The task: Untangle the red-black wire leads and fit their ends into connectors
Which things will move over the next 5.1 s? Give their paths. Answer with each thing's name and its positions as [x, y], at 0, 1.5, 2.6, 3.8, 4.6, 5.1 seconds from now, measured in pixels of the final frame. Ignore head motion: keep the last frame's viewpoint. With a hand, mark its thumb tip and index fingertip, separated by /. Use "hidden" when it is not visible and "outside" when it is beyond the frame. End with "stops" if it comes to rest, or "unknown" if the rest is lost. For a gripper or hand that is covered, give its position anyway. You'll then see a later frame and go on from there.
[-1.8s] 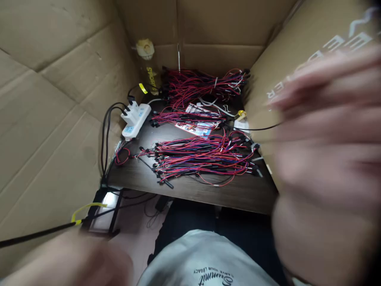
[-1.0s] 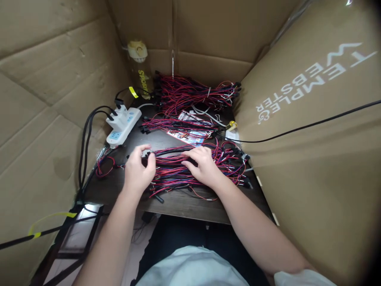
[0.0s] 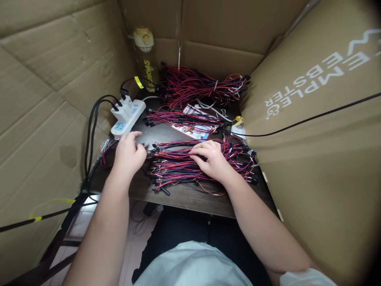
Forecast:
red-black wire harness with connectors: hidden [170, 143] [161, 141] hidden [313, 71] [195, 123]
left hand: [140, 146]/[141, 135] [153, 141]/[156, 135] [153, 146]/[158, 140] [170, 152]/[173, 151] [248, 138]/[245, 139] [219, 122]/[220, 132]
right hand: [191, 155]/[189, 156] [173, 147]/[173, 146] [161, 138]/[156, 138] unknown

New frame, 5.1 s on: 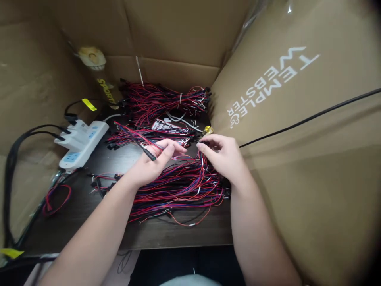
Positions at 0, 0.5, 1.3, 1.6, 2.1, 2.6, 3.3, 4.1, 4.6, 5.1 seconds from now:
red-black wire harness with connectors: [156, 146] [131, 147] [136, 178] [141, 180] [145, 160] [151, 161] [135, 159] [119, 168] [123, 177] [144, 185]
left hand: [178, 144]/[184, 152] [158, 139]/[167, 150] [186, 167]/[189, 156] [182, 163]/[188, 162] [168, 146]/[172, 146] [172, 145]/[176, 149] [157, 151]/[168, 153] [149, 160]/[157, 156] [152, 159]/[160, 157] [183, 173]/[187, 173]
right hand: [198, 145]/[198, 144] [227, 131]/[221, 136] [201, 140]/[190, 151] [199, 140]/[196, 147] [195, 144]/[195, 148] [190, 163]/[187, 159] [178, 154]/[180, 150] [178, 180]/[175, 160] [190, 176]/[187, 182] [184, 171]/[186, 192]

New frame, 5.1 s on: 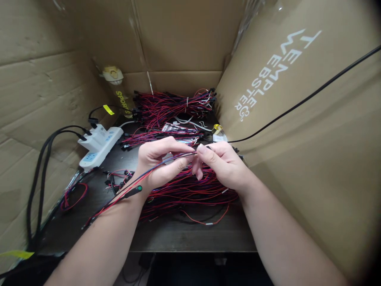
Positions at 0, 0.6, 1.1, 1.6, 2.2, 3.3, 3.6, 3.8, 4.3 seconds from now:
red-black wire harness with connectors: [154, 168] [167, 144] [165, 163] [172, 158] [180, 139] [183, 143] [182, 145] [180, 149] [179, 163]
left hand: [194, 158]/[198, 156] [179, 143]/[180, 140] [192, 162]/[199, 158] [180, 151]/[184, 147] [151, 125]/[161, 131] [157, 128]/[162, 138] [162, 133]/[166, 142] [162, 136]/[166, 142] [171, 146]/[172, 150]
right hand: [193, 149]/[199, 179] [257, 116]/[254, 145] [196, 158]/[194, 164] [204, 148]/[206, 151] [209, 141]/[210, 147] [207, 145]/[205, 148] [203, 146]/[206, 150] [198, 158]/[204, 161] [195, 167]/[200, 175]

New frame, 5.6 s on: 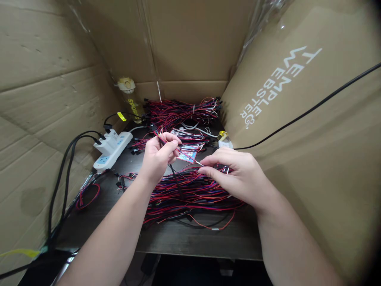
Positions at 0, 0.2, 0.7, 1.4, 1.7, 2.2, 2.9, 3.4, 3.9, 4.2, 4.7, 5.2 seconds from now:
red-black wire harness with connectors: [186, 156] [187, 158] [186, 156] [190, 158] [191, 163] [190, 160] [188, 159] [190, 161] [190, 155] [191, 156] [190, 159] [188, 157]
left hand: [180, 141]/[179, 143] [181, 142]/[179, 144] [181, 139]/[181, 141] [186, 141]/[184, 143] [187, 144]/[185, 146] [183, 144]/[183, 146] [187, 142]/[183, 146] [190, 141]/[184, 145] [186, 136]/[181, 141] stops
right hand: [200, 169]/[200, 167] [199, 171]/[204, 174] [202, 164]/[198, 170] [200, 161]/[201, 170] [196, 167]/[202, 179] [200, 162]/[203, 171] [191, 173]/[194, 171] [195, 179]/[192, 157] [200, 163]/[198, 176] [199, 165]/[197, 176] [196, 169]/[201, 177] [197, 170]/[196, 178]

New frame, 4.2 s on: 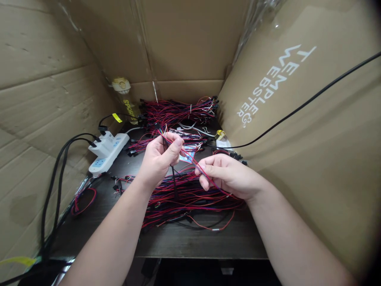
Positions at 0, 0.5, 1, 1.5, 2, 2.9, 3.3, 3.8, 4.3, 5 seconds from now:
left hand: [184, 138]/[180, 142] [184, 139]/[180, 144] [184, 137]/[178, 141] [184, 135]/[178, 142] [183, 135]/[176, 141] [178, 137]/[177, 133] [199, 162]/[171, 125] [195, 155]/[165, 128] [191, 150]/[164, 128] [181, 145]/[177, 135]
right hand: [198, 166]/[196, 177] [195, 170]/[200, 177] [196, 172]/[196, 179] [193, 169]/[193, 173] [183, 180]/[188, 179] [202, 160]/[194, 183] [213, 151]/[207, 194] [194, 164]/[188, 172] [191, 168]/[193, 169] [198, 158]/[196, 166]

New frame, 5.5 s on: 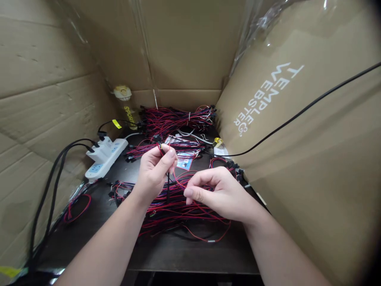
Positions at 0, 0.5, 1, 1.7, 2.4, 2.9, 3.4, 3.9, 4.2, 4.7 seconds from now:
red-black wire harness with connectors: [176, 178] [178, 182] [176, 180] [177, 179] [174, 181] [179, 183] [182, 182] stops
left hand: [174, 150]/[173, 162] [176, 148]/[175, 156] [179, 151]/[176, 158] [172, 158]/[170, 173] [186, 163]/[185, 178] [189, 169]/[187, 169] [193, 163]/[193, 166] [194, 165]/[189, 174] [191, 165]/[193, 164] [193, 171]/[193, 173]
right hand: [178, 196]/[186, 201] [187, 177]/[186, 186] [180, 181]/[182, 186] [186, 185]/[197, 188] [181, 185]/[191, 188] [188, 174]/[197, 183] [191, 175]/[199, 182] [195, 177]/[198, 181] [196, 175]/[200, 181] [196, 176]/[199, 184]

